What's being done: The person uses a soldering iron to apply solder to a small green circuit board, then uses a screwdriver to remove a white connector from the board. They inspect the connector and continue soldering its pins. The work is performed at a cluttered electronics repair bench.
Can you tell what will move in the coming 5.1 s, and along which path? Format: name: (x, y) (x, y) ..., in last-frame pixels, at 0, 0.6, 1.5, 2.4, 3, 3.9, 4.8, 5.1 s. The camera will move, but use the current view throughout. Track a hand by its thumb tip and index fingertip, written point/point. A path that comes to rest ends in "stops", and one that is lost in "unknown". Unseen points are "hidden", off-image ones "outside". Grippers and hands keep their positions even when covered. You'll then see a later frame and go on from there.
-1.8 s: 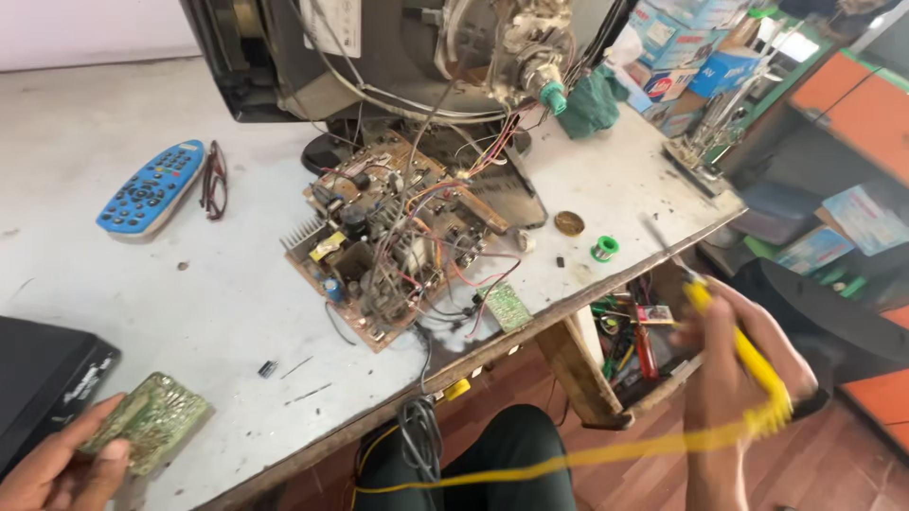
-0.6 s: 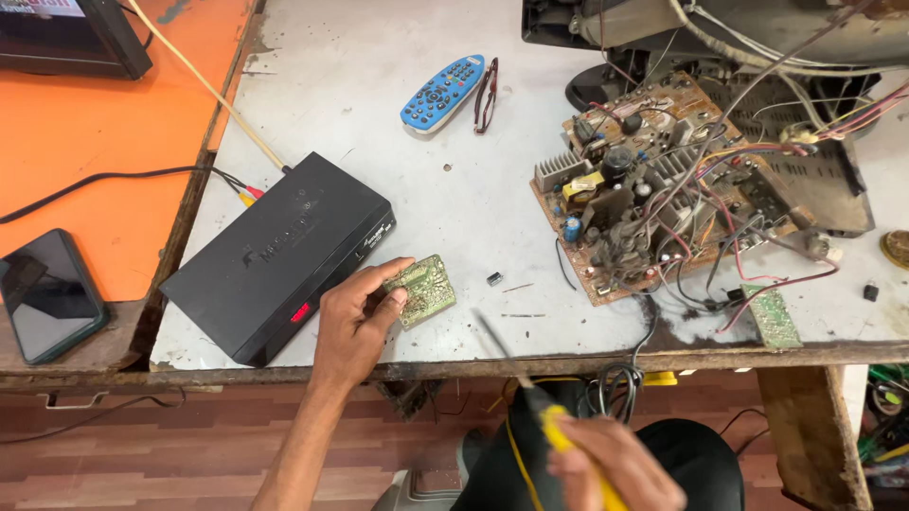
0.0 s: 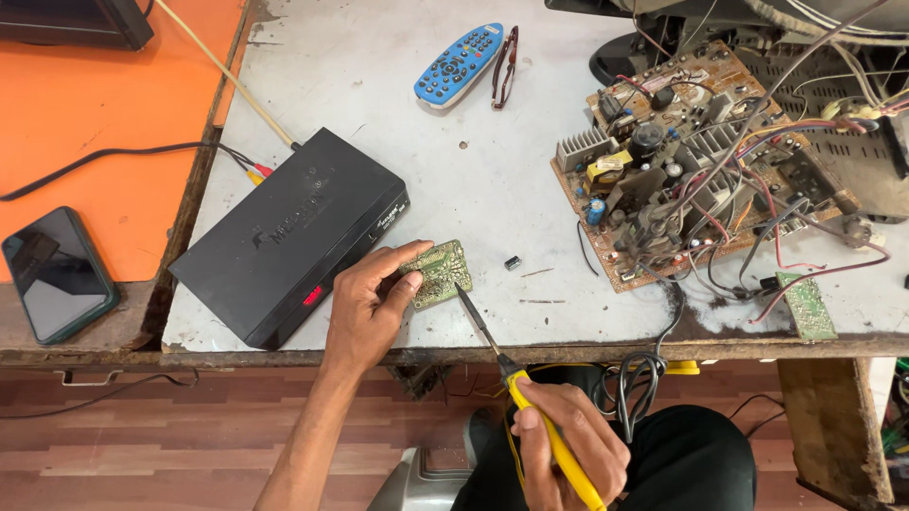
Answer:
yellow soldering iron: (521, 389) (511, 389) (518, 412) (538, 459) (562, 483) (437, 442) (423, 417) (411, 411)
small green circuit board: (438, 274) (435, 274) (443, 291) (447, 331) (426, 267) (379, 253) (369, 239) (365, 234)
left hand: (420, 277)/(429, 242) (417, 279)/(428, 247) (422, 299)/(436, 264) (433, 340)/(445, 303) (391, 284)/(407, 237) (350, 263)/(364, 212) (340, 248)/(356, 198) (337, 241)/(355, 195)
right hand: (533, 400)/(532, 381) (518, 406)/(515, 381) (513, 430)/(518, 400) (549, 484)/(544, 451) outside/(559, 488) (433, 468)/(432, 436) (408, 446)/(410, 411) (398, 440)/(402, 403)

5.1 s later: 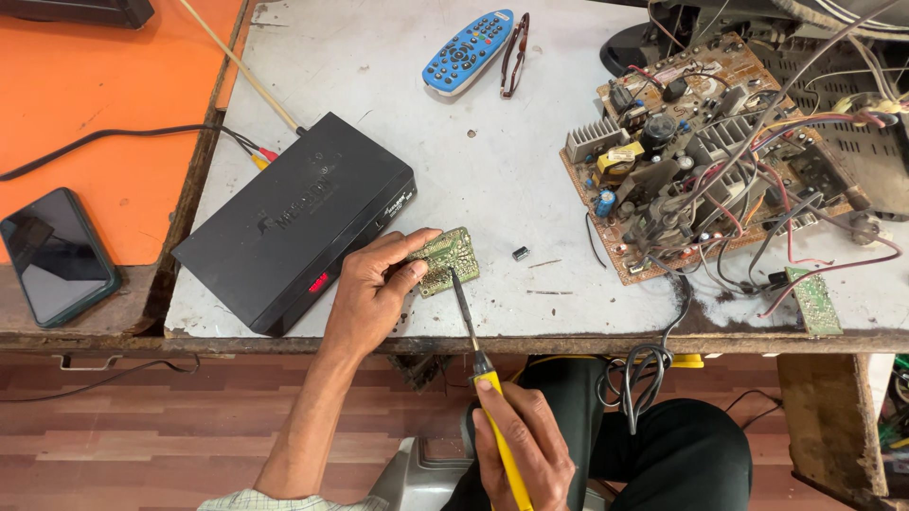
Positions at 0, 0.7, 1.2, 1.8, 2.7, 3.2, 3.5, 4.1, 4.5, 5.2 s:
yellow soldering iron: (489, 386) (510, 379) (534, 376) (567, 440) (520, 392) stops
small green circuit board: (445, 261) (443, 267) (447, 274) (454, 263) (478, 293) (481, 297) (481, 296) (484, 299) stops
left hand: (425, 266)/(438, 233) (425, 273)/(438, 238) (428, 281)/(442, 244) (443, 283)/(445, 251) (462, 298)/(471, 271) (466, 301)/(474, 274) (466, 303)/(474, 274) (469, 305)/(477, 278) (469, 308)/(476, 281) (478, 308)/(483, 279)
right hand: (479, 405)/(484, 380) (517, 394)/(518, 366) (547, 388)/(545, 357) (564, 464)/(572, 438) (519, 405)/(527, 386) (519, 404)/(526, 384) (512, 407)/(519, 387) (513, 408)/(523, 386) stops

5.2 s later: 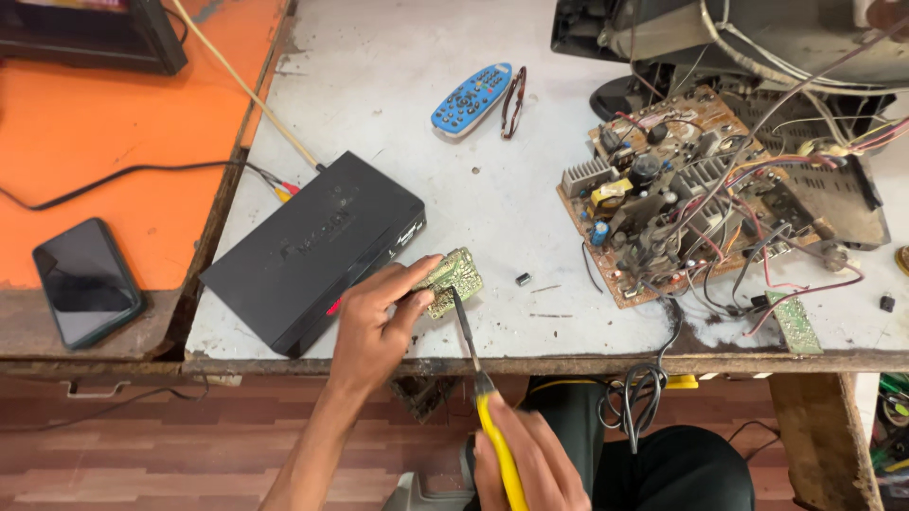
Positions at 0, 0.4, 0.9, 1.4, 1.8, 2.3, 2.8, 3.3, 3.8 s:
yellow soldering iron: (489, 407) (537, 443) (524, 421) (501, 400) (506, 400) (501, 398) (506, 395) (526, 390) (516, 389)
small green circuit board: (449, 282) (442, 263) (444, 286) stops
left hand: (432, 295)/(438, 253) (415, 280)/(433, 240) (425, 289)/(436, 257) stops
right hand: (483, 431)/(498, 400) (524, 469)/(548, 437) (522, 445)/(531, 416) (494, 417)/(507, 391) (502, 415)/(511, 392) (498, 414)/(507, 388) (509, 410)/(514, 384) (540, 402)/(533, 375) (529, 402)/(531, 373)

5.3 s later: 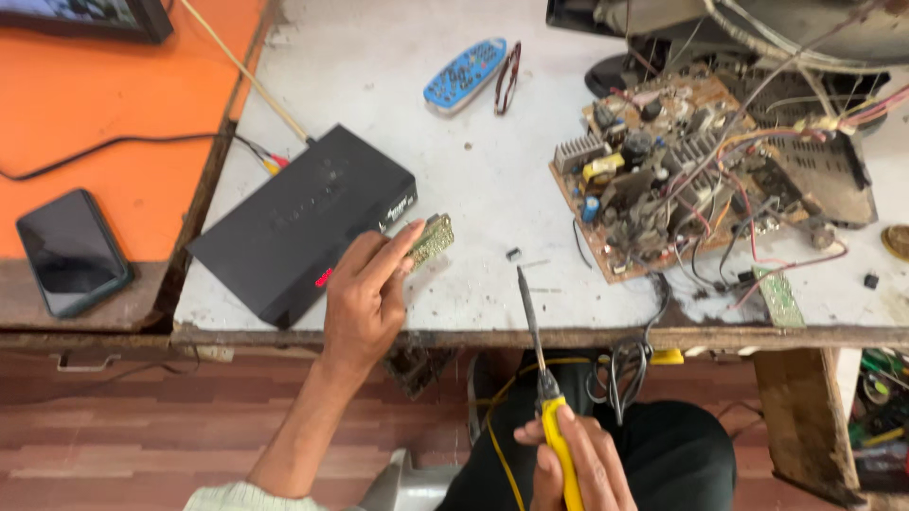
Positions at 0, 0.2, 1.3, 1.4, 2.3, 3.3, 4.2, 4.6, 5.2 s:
yellow soldering iron: (555, 414) (534, 406) (500, 382) (498, 380) (507, 388) (505, 385) (502, 387) stops
small green circuit board: (429, 241) (439, 265) (437, 270) stops
right hand: (552, 439)/(564, 405) (532, 427)/(541, 397) (503, 398)/(508, 370) (504, 399)/(508, 370) (516, 403)/(515, 379) (515, 399)/(512, 373) (513, 402)/(511, 375) (512, 404)/(510, 379) (499, 404)/(504, 378)

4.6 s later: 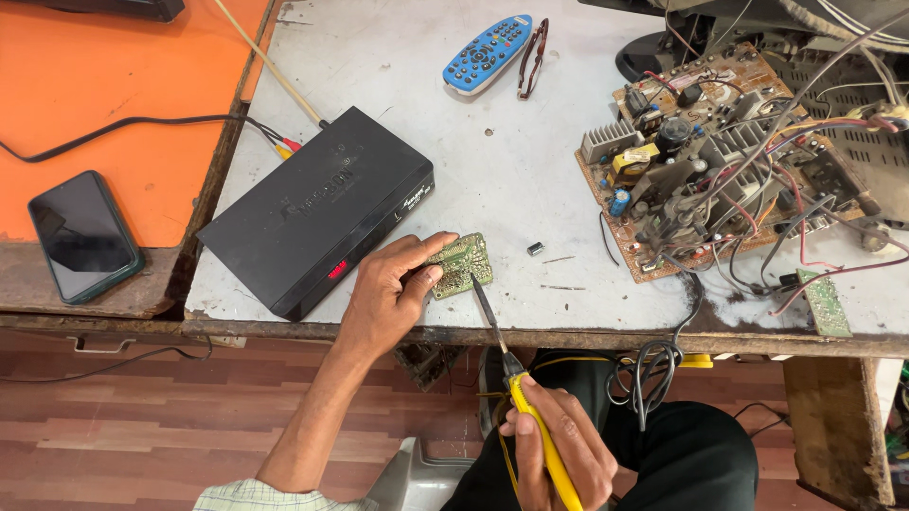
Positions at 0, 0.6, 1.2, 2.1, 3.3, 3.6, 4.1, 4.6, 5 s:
yellow soldering iron: (520, 387) (515, 389) (517, 386) (557, 416) (547, 426) (581, 427) (589, 426) (596, 428) (533, 407)
small green circuit board: (459, 265) (457, 267) (456, 266) (453, 254) (427, 257) (444, 259) (466, 264) (473, 260) (465, 283)
left hand: (439, 271)/(454, 235) (439, 272)/(454, 236) (437, 275)/(452, 239) (429, 264)/(444, 223) (416, 278)/(438, 246) (424, 272)/(423, 218) (471, 292)/(486, 238) (477, 278)/(491, 247) (455, 238)/(465, 260)
right hand: (530, 404)/(529, 378) (517, 404)/(522, 377) (519, 403)/(524, 374) (563, 447)/(570, 412) (551, 444)/(570, 424) (584, 446)/(605, 430) (600, 446)/(602, 416) (601, 450)/(602, 419) (538, 427)/(547, 402)

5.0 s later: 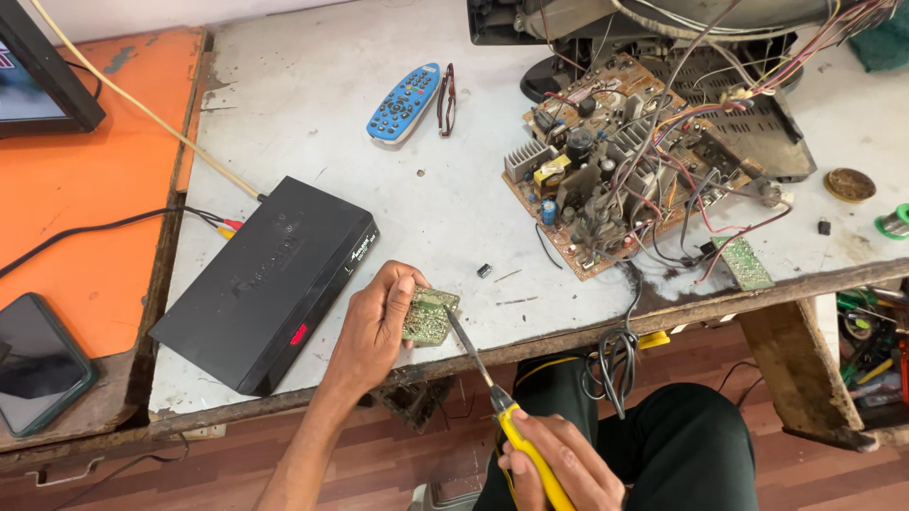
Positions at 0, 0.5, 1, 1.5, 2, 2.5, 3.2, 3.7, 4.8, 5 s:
yellow soldering iron: (513, 420) (497, 417) (487, 424) (481, 426) (481, 424) (483, 424) (482, 422) (481, 421) (483, 421) (492, 416)
right hand: (522, 438)/(525, 412) (498, 437)/(504, 406) (480, 446)/(482, 418) (474, 446)/(480, 418) (472, 445)/(482, 414) (474, 445)/(487, 412) (475, 443)/(480, 413) (476, 442)/(480, 413) (483, 442)/(488, 410) (494, 440)/(494, 408)

